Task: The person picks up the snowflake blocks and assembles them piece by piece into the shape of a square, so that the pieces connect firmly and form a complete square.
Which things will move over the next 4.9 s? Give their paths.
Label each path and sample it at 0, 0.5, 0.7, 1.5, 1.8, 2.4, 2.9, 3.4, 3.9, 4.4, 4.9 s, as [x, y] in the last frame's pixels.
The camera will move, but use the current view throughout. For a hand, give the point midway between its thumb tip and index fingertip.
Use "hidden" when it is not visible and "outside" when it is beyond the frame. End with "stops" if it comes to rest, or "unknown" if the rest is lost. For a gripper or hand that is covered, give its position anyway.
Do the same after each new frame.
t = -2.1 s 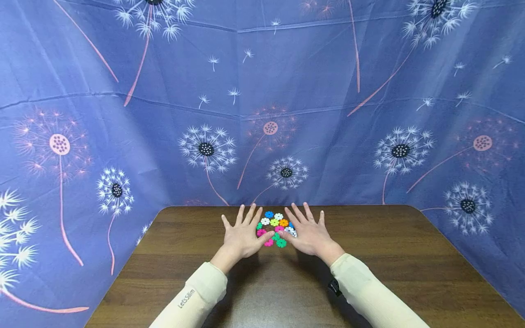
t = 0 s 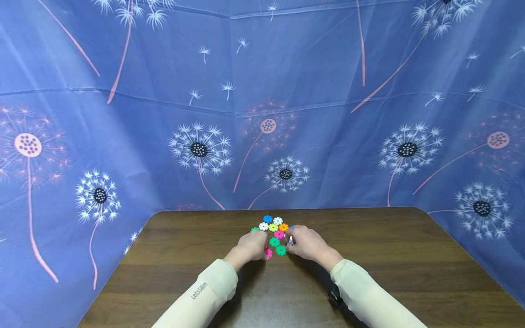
pink snowflake block: [269, 253] [263, 252] [262, 243] [261, 237] [261, 237] [262, 238] [266, 237] [269, 238] [271, 242] [274, 243] [268, 240]
left hand: [269, 259] [268, 258] [267, 248] [268, 240] [267, 241] [269, 243] [273, 241] [275, 242] [276, 246] [281, 248] [276, 246]
right hand: [293, 248] [291, 250] [289, 250] [287, 255] [287, 255] [283, 250] [280, 243] [281, 244] [283, 247] [286, 248] [296, 240]

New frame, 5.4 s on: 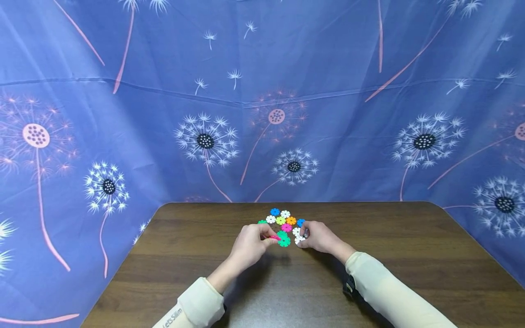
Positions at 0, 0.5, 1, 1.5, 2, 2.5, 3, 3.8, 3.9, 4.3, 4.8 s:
green snowflake block: [284, 241] [283, 240] [284, 240] [284, 241] [285, 244] [285, 247] [285, 245] [277, 251] [276, 251] hidden hidden
white snowflake block: [299, 241] [297, 244] [295, 241] [295, 242] [295, 244] [293, 247] [292, 242] [282, 247] stops
white snowflake block: hidden hidden hidden hidden hidden hidden hidden [309, 234] [309, 234] [309, 235] [305, 251]
right hand: [306, 244] [300, 248] [299, 244] [298, 246] [298, 249] [297, 251] [299, 247] [310, 233] [314, 232] [315, 239] [311, 253]

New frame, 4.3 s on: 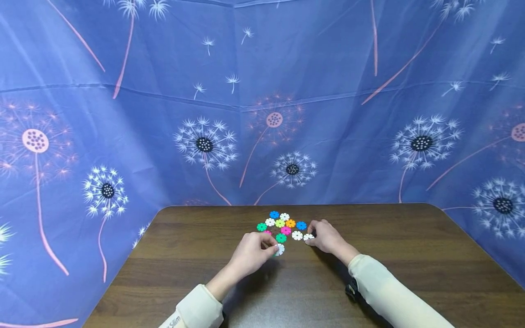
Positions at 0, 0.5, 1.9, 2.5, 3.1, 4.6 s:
green snowflake block: hidden hidden [279, 254] [281, 263] [285, 277] [281, 274]
white snowflake block: [280, 249] [281, 251] [284, 250] [285, 258] [287, 266] [283, 263]
white snowflake block: [308, 238] [304, 253] [292, 247] [292, 250] [288, 257] [284, 252]
white snowflake block: [297, 235] [297, 235] [297, 235] [297, 235] hidden [301, 249]
left hand: [284, 252] [285, 253] [289, 251] [292, 256] [294, 260] [290, 256]
right hand: [314, 241] [310, 255] [298, 247] [295, 250] [291, 252] [307, 255]

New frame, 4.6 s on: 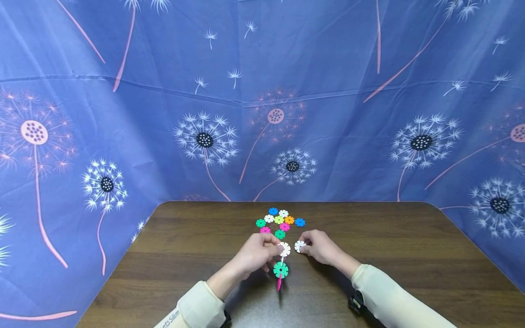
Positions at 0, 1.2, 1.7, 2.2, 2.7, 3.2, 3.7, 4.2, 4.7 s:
white snowflake block: [282, 260] [280, 259] [279, 261] [281, 264] [282, 262] [276, 267] stops
white snowflake block: [300, 246] [291, 248] [290, 251] [290, 253] [287, 249] [284, 255] stops
blue snowflake block: [300, 222] [300, 222] [300, 222] [300, 222] [300, 222] [300, 222] [301, 223] [303, 232] [301, 256]
right hand: [305, 252] [293, 253] [293, 256] [293, 257] [294, 255] [302, 249] [304, 224] [307, 235] [304, 258]

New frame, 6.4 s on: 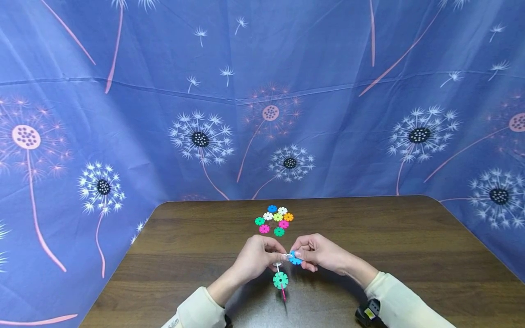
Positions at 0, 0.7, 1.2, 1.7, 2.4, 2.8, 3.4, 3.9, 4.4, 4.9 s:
pink snowflake block: [284, 293] [285, 295] [270, 293] [270, 294] [269, 296] [268, 294] [268, 293] [268, 295] [266, 296] [271, 296]
green snowflake block: [281, 280] [280, 283] [268, 279] stops
white snowflake block: [278, 269] [276, 273] [267, 269] [267, 271] stops
blue snowflake block: [295, 258] [290, 258] [285, 257] stops
orange snowflake block: [288, 217] [288, 217] [288, 217] [288, 217] [297, 223] [297, 232] [295, 259] [293, 258] stops
right hand: [299, 260] [292, 257] [297, 230] [294, 218] [303, 225] [302, 234] [299, 262] stops

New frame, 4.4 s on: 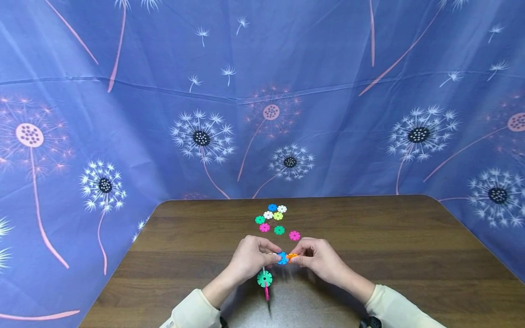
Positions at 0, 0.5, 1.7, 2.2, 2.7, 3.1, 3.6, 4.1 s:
pink snowflake block: [267, 293] [271, 294] [258, 297] [258, 297] [258, 298] [258, 298] [282, 313] [312, 323]
green snowflake block: [264, 279] [268, 279] [256, 284] [256, 284] [257, 284] [256, 284] [274, 301] [299, 317]
white snowflake block: [263, 270] [266, 271] [255, 276] [254, 276] [256, 277] [262, 283] [269, 291] [288, 312]
white snowflake block: hidden hidden hidden hidden hidden hidden [263, 281] [276, 308]
white snowflake block: hidden hidden hidden hidden hidden hidden [270, 272] [278, 295]
blue snowflake block: [282, 259] [284, 257] [274, 263] [274, 263] [275, 264] [275, 263] [280, 270] [281, 282]
orange snowflake block: [292, 257] [292, 253] [282, 258] [282, 257] [284, 258] [283, 258] [287, 260] [284, 268]
pink snowflake block: [294, 235] [294, 235] [295, 238] [294, 255] [293, 258] [293, 260] [295, 256] [289, 262]
right hand: [296, 262] [296, 259] [300, 241] [297, 257] [296, 259] [295, 260] [294, 255] [285, 251]

